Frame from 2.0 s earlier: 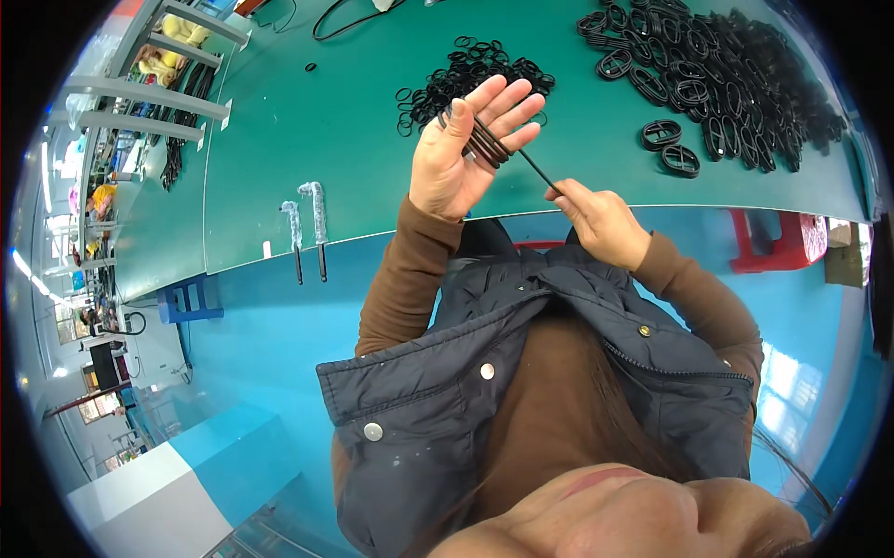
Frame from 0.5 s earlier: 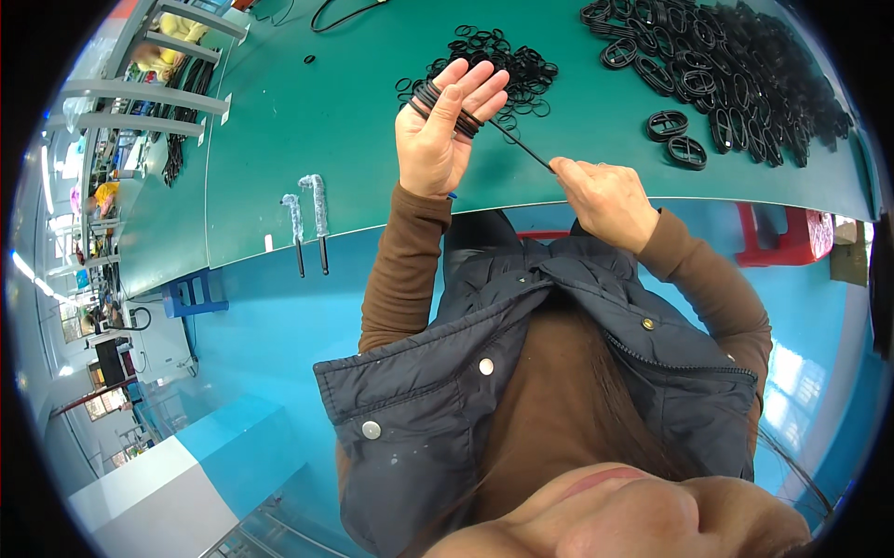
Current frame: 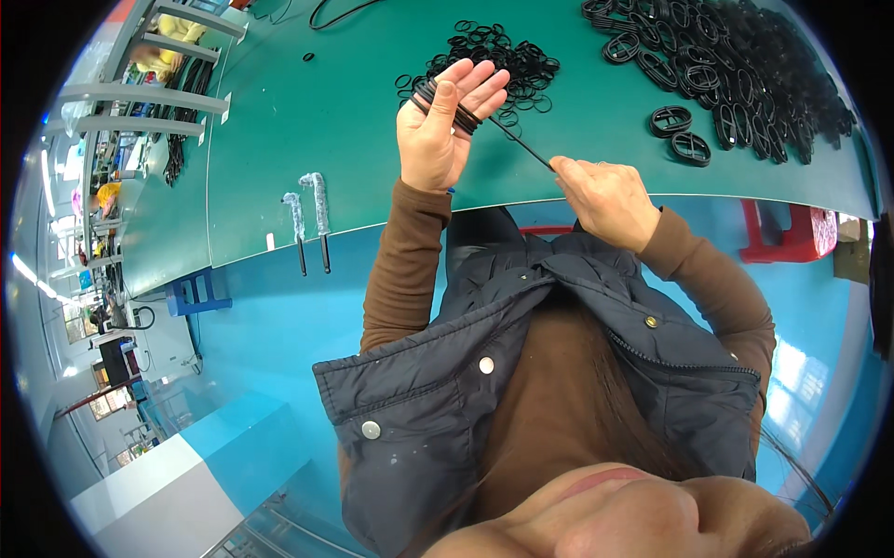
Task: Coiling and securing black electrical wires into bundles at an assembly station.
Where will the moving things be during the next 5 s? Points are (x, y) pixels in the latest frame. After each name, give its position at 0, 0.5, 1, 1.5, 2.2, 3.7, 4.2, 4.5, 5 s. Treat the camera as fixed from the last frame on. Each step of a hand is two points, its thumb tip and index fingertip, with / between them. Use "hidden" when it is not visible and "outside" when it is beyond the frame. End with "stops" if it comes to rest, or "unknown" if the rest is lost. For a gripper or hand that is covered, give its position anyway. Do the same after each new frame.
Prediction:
black coiled cable: (447, 107) (520, 150) (516, 130) (524, 135) (532, 118) (542, 146) (539, 145) (539, 146) (534, 141)
left hand: (451, 84)/(470, 61) (535, 146)/(559, 141) (545, 140)/(565, 138) (541, 157)/(556, 147) (546, 129)/(558, 128) (549, 170)/(562, 172) (549, 172)/(561, 175) (551, 179)/(559, 182) (542, 174)/(555, 171)
right hand: (567, 180)/(567, 172) (549, 115)/(539, 103) (539, 141)/(505, 124) (513, 141)/(508, 137) (515, 106)/(510, 124) (561, 132)/(542, 115) (544, 158)/(512, 109) (518, 164)/(489, 121) (505, 154)/(491, 125)

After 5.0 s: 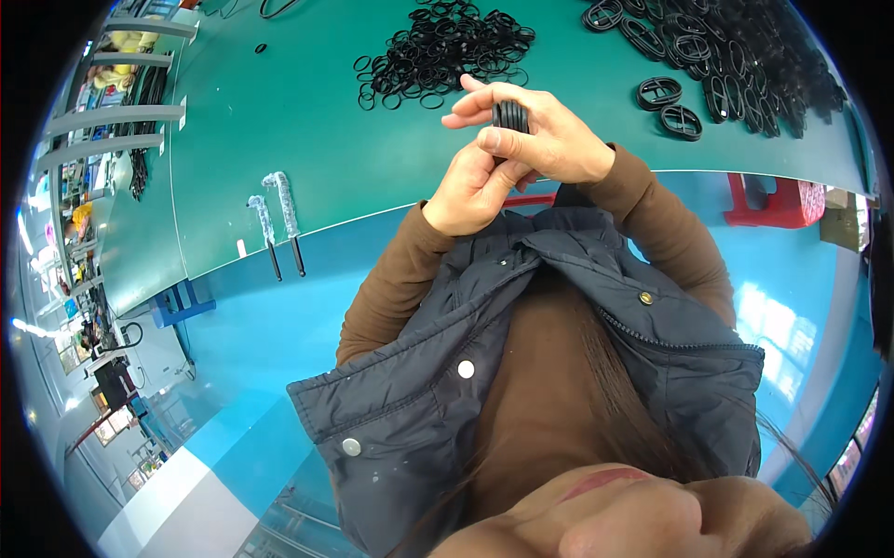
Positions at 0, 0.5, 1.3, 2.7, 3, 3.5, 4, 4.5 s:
black coiled cable: (510, 121) (474, 115) (437, 11) (454, 12) (489, 37) (451, 31) (517, 60) (521, 74)
small black rubber band: hidden hidden hidden (486, 80) (525, 27) (449, 49) (514, 63) (520, 74)
left hand: (521, 158)/(535, 152) (493, 140)/(504, 142) (468, 23)/(477, 33) (470, 24)/(478, 37) (496, 62)/(499, 76) (474, 64)/(490, 82) (502, 73)/(522, 82) (506, 91)/(514, 85)
right hand: (479, 140)/(461, 107) (511, 40)/(490, 24) (523, 25)/(524, 21) (514, 85)/(487, 80) (559, 45)/(507, 8) (537, 68)/(520, 58) (520, 48)/(497, 38) (535, 53)/(504, 46)

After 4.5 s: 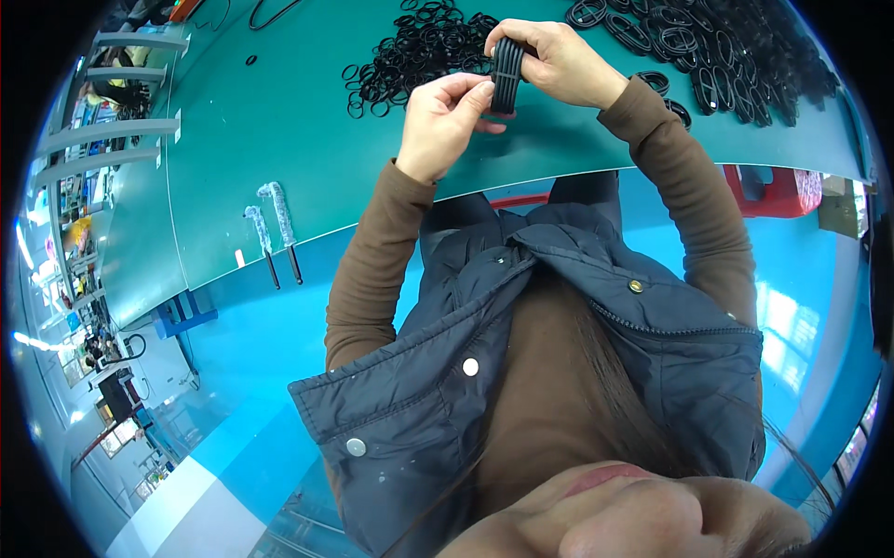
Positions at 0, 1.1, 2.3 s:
black coiled cable: (506, 75) (505, 84) outside
left hand: (491, 93)/(500, 86) (500, 111)/(492, 86) (555, 137)/(562, 113)
right hand: (519, 53)/(487, 48) (502, 82)/(489, 65) outside/(718, 2)

